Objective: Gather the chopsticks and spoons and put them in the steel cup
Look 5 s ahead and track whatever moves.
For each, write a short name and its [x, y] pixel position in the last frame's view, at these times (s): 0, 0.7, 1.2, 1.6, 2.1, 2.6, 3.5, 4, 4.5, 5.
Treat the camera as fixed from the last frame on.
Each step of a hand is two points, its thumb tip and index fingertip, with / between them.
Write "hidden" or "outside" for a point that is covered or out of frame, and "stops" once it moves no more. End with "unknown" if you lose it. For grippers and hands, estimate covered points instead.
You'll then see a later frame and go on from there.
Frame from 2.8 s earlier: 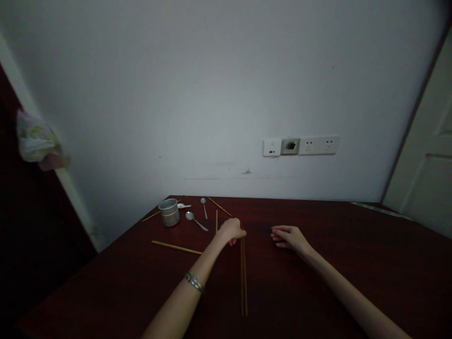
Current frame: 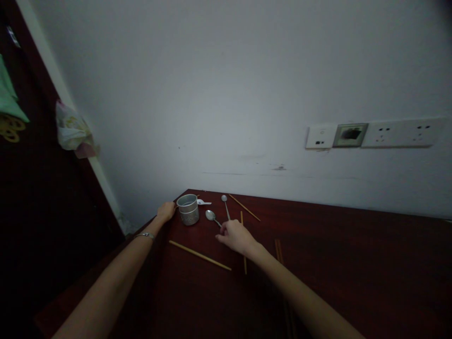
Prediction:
light wooden chopstick: [181, 204] [179, 205] [190, 178] [206, 140] [303, 202] [321, 217] [323, 226] [328, 230] [331, 235] [334, 239]
light wooden chopstick: [200, 255] [197, 253] [209, 230] [280, 205] [321, 222] [321, 223] [319, 227] [324, 231] [327, 235] [330, 239]
right hand: [219, 238]/[222, 237] [200, 254]/[202, 255] [217, 236]/[214, 236] [277, 206]/[275, 202] [318, 220]/[319, 216] [320, 222]/[320, 221] [319, 224]/[318, 222] [323, 222]/[318, 222] [324, 221]/[320, 224] [325, 224]/[323, 227]

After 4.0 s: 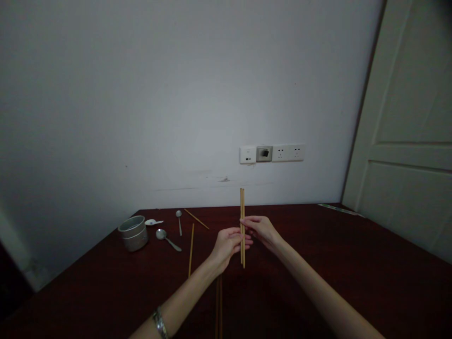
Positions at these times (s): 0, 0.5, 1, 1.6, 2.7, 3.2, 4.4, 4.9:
light wooden chopstick: [242, 227] [244, 230] [245, 232] [239, 239] [233, 256] [230, 292] stops
light wooden chopstick: [244, 228] [246, 230] [247, 233] [241, 239] [236, 257] [233, 294] [235, 295] [237, 295]
left hand: [247, 235]/[248, 233] [249, 238]/[251, 235] [238, 222]/[239, 227] [240, 209]/[236, 217] [234, 226]/[232, 232] [235, 258]/[233, 262] [220, 253]/[213, 257] [228, 260]/[218, 261]
right hand: [241, 221]/[241, 222] [243, 221]/[243, 223] [242, 223]/[243, 225] [235, 228]/[237, 231] [238, 233]/[238, 239] [244, 233]/[246, 240] [231, 255]/[238, 254] [225, 258]/[233, 252]

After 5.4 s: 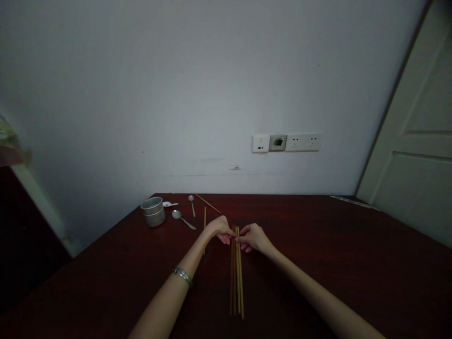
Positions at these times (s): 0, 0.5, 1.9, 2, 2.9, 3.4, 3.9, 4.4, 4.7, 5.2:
light wooden chopstick: [205, 229] [205, 229] [205, 232] [205, 232] [214, 214] [245, 223] [251, 225] [257, 230] [256, 232] [258, 235]
light wooden chopstick: [208, 203] [208, 203] [207, 202] [207, 202] [247, 199] [264, 222] [261, 231] [261, 232] [260, 234] [260, 236]
left hand: [238, 238]/[231, 240] [234, 236]/[231, 239] [207, 221]/[205, 220] [207, 221]/[205, 221] [218, 201]/[218, 205] [246, 205]/[244, 209] [251, 208]/[249, 211] [255, 213]/[254, 216] stops
right hand: [235, 240]/[240, 234] [235, 238]/[240, 234] [210, 206]/[210, 205] [210, 205]/[210, 205] [247, 203]/[246, 202] [261, 226]/[262, 223] [258, 235]/[259, 232] [259, 235]/[259, 233] [257, 237]/[258, 234] [257, 239]/[256, 236]

